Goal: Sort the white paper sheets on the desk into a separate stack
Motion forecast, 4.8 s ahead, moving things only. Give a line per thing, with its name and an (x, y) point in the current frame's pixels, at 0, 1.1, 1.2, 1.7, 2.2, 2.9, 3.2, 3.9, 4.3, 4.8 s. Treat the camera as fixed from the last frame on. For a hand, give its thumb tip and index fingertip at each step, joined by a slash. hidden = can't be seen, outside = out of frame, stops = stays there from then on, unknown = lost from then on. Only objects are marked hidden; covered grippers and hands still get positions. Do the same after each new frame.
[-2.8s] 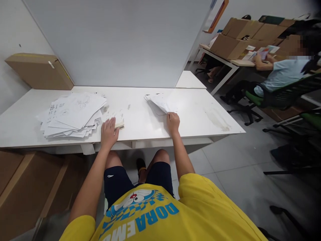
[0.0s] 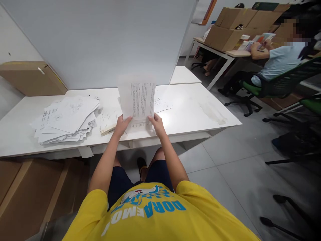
white sheets with printed text: (137, 99) (135, 116) (134, 113) (140, 115) (140, 127) (124, 139) (116, 141) (127, 147) (133, 156) (140, 171)
right hand: (148, 115)/(147, 113) (147, 116)/(145, 115) (148, 116)/(146, 115) (152, 135)/(149, 128) (172, 144)/(151, 131) (155, 135)/(148, 132) (145, 139)/(143, 132) (146, 141)/(145, 135) (151, 146)/(148, 142) (153, 162)/(149, 159)

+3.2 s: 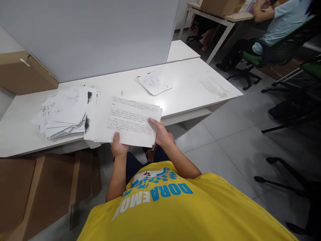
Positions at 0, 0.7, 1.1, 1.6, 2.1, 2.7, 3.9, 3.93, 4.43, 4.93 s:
white sheets with printed text: (123, 121) (133, 127) (139, 136) (146, 150) (145, 152) (145, 152) (146, 117) (146, 114) (141, 116) (141, 117)
left hand: (115, 133)/(108, 118) (98, 136)/(104, 128) (119, 138)/(115, 129) (133, 151)/(130, 148) (134, 154)/(132, 153) (134, 157)/(135, 153) (121, 129)/(117, 123) (120, 126)/(115, 120) (117, 117)/(117, 113) (116, 119)/(117, 114)
right hand: (149, 118)/(146, 113) (150, 122)/(148, 117) (155, 126)/(151, 124) (159, 141)/(154, 140) (159, 148)/(156, 146) (158, 149)/(155, 146) (157, 120)/(156, 118) (157, 118)/(156, 115) (152, 115)/(150, 114) (151, 115)/(149, 114)

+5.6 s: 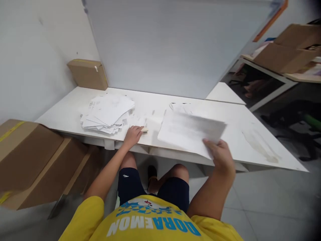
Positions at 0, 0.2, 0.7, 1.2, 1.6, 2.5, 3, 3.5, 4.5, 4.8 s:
white sheets with printed text: (190, 133) (162, 105) (113, 107) stops
white sheets with printed tables: (182, 108) (182, 108) (182, 108) (185, 108) (187, 108) (190, 113) (177, 134) (176, 130) (184, 140) (198, 150)
left hand: (142, 132)/(144, 127) (143, 132)/(144, 126) (143, 131)/(144, 126) (143, 130)/(143, 126) (143, 129)/(143, 126) (141, 129)/(142, 124) (166, 132)/(170, 131) (167, 134)/(172, 133) (168, 142)/(175, 142) (180, 161)/(190, 152)
right hand: (199, 136)/(199, 135) (169, 120)/(170, 116) (107, 128)/(112, 123) (183, 121)/(190, 114) (189, 118)/(185, 120) (194, 121)/(189, 124) (184, 132)/(185, 138) (187, 116)/(187, 114) (203, 155)/(196, 151) (204, 158)/(204, 154)

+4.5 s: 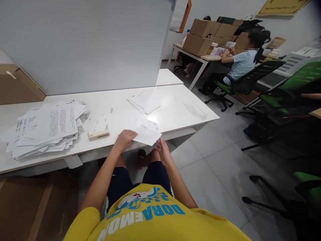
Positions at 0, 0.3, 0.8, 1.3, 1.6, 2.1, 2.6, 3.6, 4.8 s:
white sheets with printed tables: (144, 131) (157, 134) (142, 114) (140, 116) (142, 117) (140, 118) (137, 136) (129, 143) (103, 126)
left hand: (132, 138)/(139, 136) (146, 150)/(151, 139) (129, 119)/(115, 109) (128, 123)/(126, 120) (125, 121)/(124, 119) (127, 122)/(125, 118) (121, 141)/(119, 138) (104, 141)/(104, 135) (106, 141)/(104, 139)
right hand: (161, 138)/(156, 137) (162, 140)/(162, 136) (155, 117)/(155, 119) (154, 120)/(155, 117) (155, 117)/(155, 116) (153, 118)/(152, 118) (150, 138)/(150, 138) (143, 144)/(142, 144) (120, 120)/(120, 120)

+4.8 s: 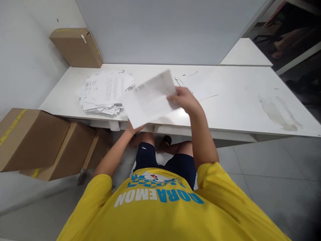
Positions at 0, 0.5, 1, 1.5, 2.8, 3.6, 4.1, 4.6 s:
white sheets with printed tables: (150, 99) (107, 87) (106, 84) stops
mostly blank white sheets: (200, 87) (200, 87) (197, 80) (200, 81) (181, 128) (183, 109) (211, 90) (205, 100)
left hand: (144, 115)/(141, 112) (148, 120)/(146, 108) (147, 117)/(146, 106) (146, 116)/(145, 104) (166, 128)/(164, 125) (162, 102)/(152, 88) (162, 101)/(157, 87) (165, 103)/(158, 91)
right hand: (167, 97)/(166, 96) (120, 76)/(110, 62) (196, 95)/(204, 86) (202, 92)/(200, 92) (192, 135)/(193, 130) (178, 105)/(178, 106) (195, 97)/(191, 94) (188, 98)/(177, 93)

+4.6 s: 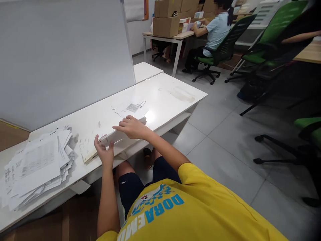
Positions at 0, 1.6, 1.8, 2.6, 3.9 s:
mostly blank white sheets: (120, 135) (119, 150) (116, 150) (106, 149) (128, 147)
left hand: (113, 140)/(101, 134) (104, 157)/(102, 156) unknown
right hand: (124, 127)/(114, 128) (137, 148)/(134, 144) (129, 146)/(125, 141) (128, 141)/(125, 143) (138, 144)/(137, 141)

